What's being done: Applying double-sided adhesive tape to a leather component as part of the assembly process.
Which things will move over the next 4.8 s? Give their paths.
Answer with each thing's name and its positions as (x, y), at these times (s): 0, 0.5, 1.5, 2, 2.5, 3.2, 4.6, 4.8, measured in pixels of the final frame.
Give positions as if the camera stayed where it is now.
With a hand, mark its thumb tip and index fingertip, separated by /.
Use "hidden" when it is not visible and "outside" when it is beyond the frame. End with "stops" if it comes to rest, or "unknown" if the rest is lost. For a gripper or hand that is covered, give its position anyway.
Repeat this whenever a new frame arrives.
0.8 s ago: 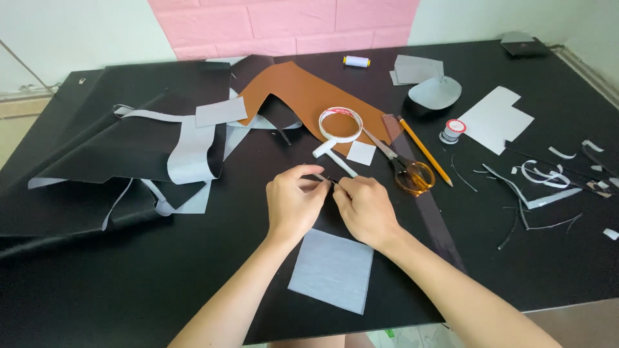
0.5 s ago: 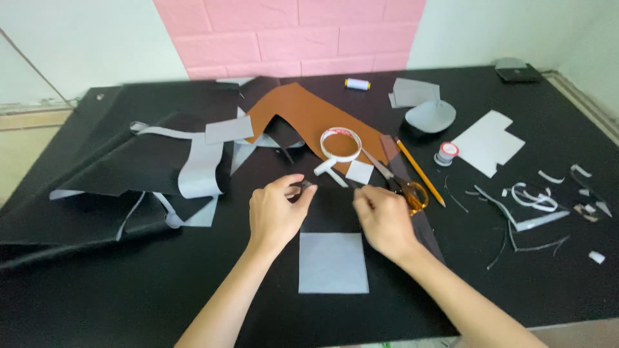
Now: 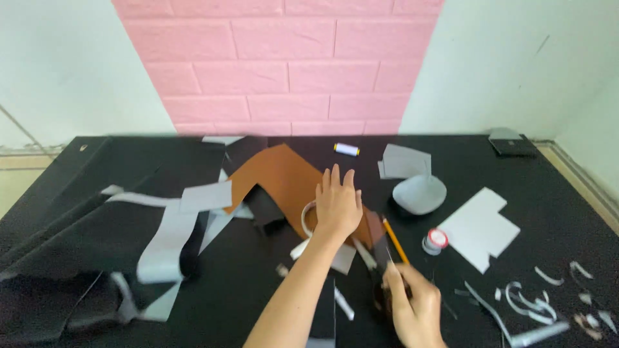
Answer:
black and grey rectangular leather piece: (311, 329) (311, 329) (311, 329) (311, 329) (311, 329) (378, 237) (352, 209) (352, 210)
metal sewing needle: (389, 254) (389, 319) (423, 215) (450, 162) (448, 155) (353, 189) (353, 182) (351, 182)
left hand: (357, 192)/(350, 171) (350, 212)/(356, 187) unknown
right hand: (394, 267)/(388, 288) (390, 321)/(384, 346) (426, 225)/(418, 246) (453, 172)/(441, 187) (452, 165)/(438, 178) (366, 174)/(365, 196) (361, 191)/(376, 218) (361, 188)/(364, 222)

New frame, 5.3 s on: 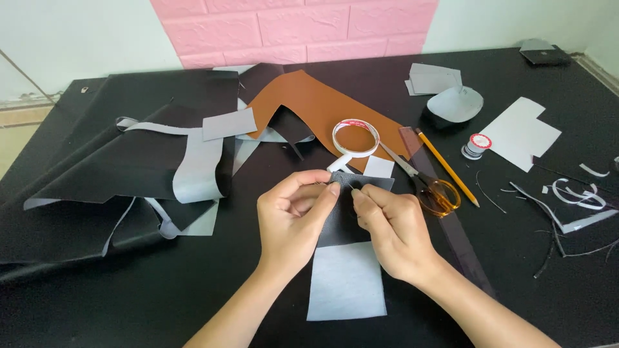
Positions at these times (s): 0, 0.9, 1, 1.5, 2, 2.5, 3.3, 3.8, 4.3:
black and grey rectangular leather piece: (346, 247) (335, 258) (339, 259) (332, 247) (324, 231) (318, 227) (324, 238) (325, 241) (325, 220)
metal sewing needle: (352, 188) (349, 187) (349, 188) (341, 186) (335, 179) (324, 181) (339, 186) (337, 196) (347, 181)
left hand: (338, 190)/(332, 178) (332, 193)/(342, 187) (334, 196)/(346, 193) (324, 182)/(329, 181) (322, 177)/(321, 178) (305, 165)/(313, 166) (325, 183)/(332, 186) (326, 183)/(326, 184) (306, 173)/(312, 172)
right hand: (361, 192)/(363, 234) (364, 194)/(359, 230) (364, 193)/(356, 229) (342, 192)/(353, 184) (389, 178)/(373, 169) (339, 207)/(327, 214) (345, 192)/(327, 206) (345, 187)/(343, 224) (358, 192)/(358, 229)

